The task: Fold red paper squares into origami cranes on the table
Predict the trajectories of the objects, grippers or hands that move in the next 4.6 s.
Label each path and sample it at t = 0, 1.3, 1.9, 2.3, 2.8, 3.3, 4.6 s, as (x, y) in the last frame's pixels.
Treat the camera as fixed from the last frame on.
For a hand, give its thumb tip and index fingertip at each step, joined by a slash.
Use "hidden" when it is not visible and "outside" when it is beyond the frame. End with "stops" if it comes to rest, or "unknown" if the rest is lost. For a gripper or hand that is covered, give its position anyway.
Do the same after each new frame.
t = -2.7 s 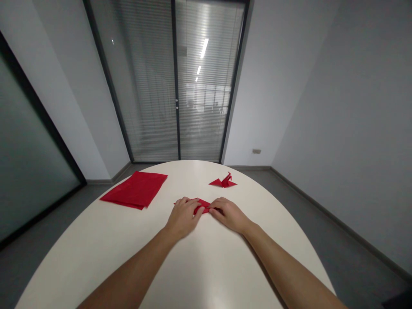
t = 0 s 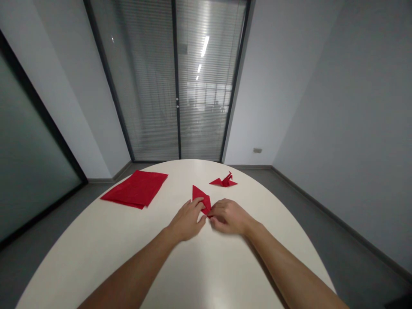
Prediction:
partly folded red origami paper: (203, 200) (206, 209) (207, 211) (208, 212) (207, 212) (207, 213) (209, 216)
left hand: (205, 216)/(207, 210) (209, 220)/(207, 212) (211, 223)/(210, 208) (207, 214)/(209, 204) (199, 215)/(205, 208) (198, 208)/(201, 207) (198, 206)/(198, 206)
right hand: (213, 219)/(207, 219) (213, 212)/(205, 199) (211, 212)/(208, 200) (216, 213)/(209, 203) (216, 213)/(211, 211) (218, 213)/(212, 208) (215, 206)/(216, 207)

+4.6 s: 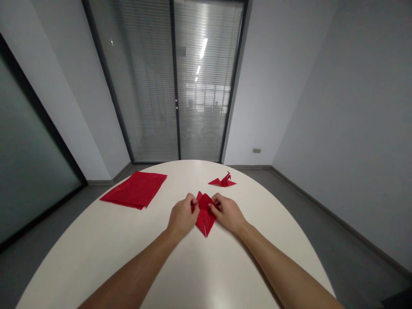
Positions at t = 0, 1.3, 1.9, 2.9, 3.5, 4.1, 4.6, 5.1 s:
left hand: (195, 204)/(195, 205) (199, 203)/(203, 205) (199, 203)/(203, 203) (201, 206)/(202, 199) (203, 208)/(205, 207) (201, 207)/(202, 209) (201, 206)/(202, 209) (198, 206)/(199, 207)
right hand: (211, 205)/(213, 206) (213, 204)/(214, 203) (212, 200)/(214, 199) (206, 210)/(210, 189) (217, 193)/(214, 193) (218, 191)/(215, 194) (217, 191)/(216, 193) (210, 200)/(210, 195)

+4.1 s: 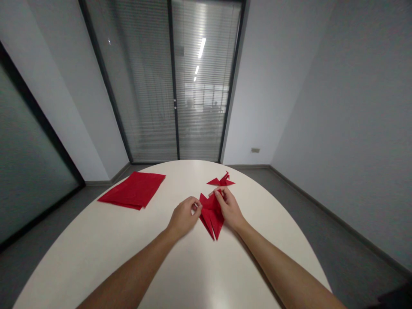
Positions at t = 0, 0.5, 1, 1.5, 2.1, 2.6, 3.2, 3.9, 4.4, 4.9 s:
partly folded red origami paper: (212, 215) (212, 215) (209, 215) (206, 217) (205, 215) (204, 217) (201, 218) (200, 218) (204, 214) (204, 214)
left hand: (200, 206)/(201, 208) (200, 206)/(201, 209) (197, 205)/(198, 206) (198, 203)/(199, 206) (197, 203)/(197, 205) (197, 203)/(196, 206) (192, 196)/(191, 196) (187, 196)/(188, 192) (198, 210)/(201, 204) (201, 216)/(203, 202)
right hand: (216, 190)/(214, 193) (216, 190)/(214, 192) (209, 200)/(209, 194) (208, 206)/(206, 197) (210, 208)/(206, 200) (210, 209)/(205, 202) (207, 213)/(200, 204) (207, 215)/(200, 206) (209, 208)/(207, 208) (208, 211)/(202, 206)

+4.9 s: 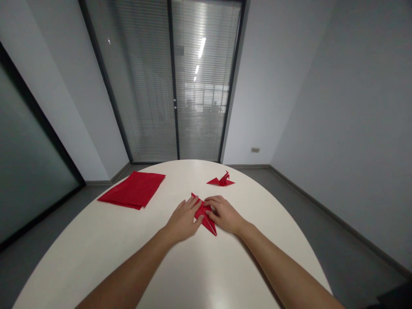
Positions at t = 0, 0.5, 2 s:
partly folded red origami paper: (204, 214) (203, 213) (200, 205)

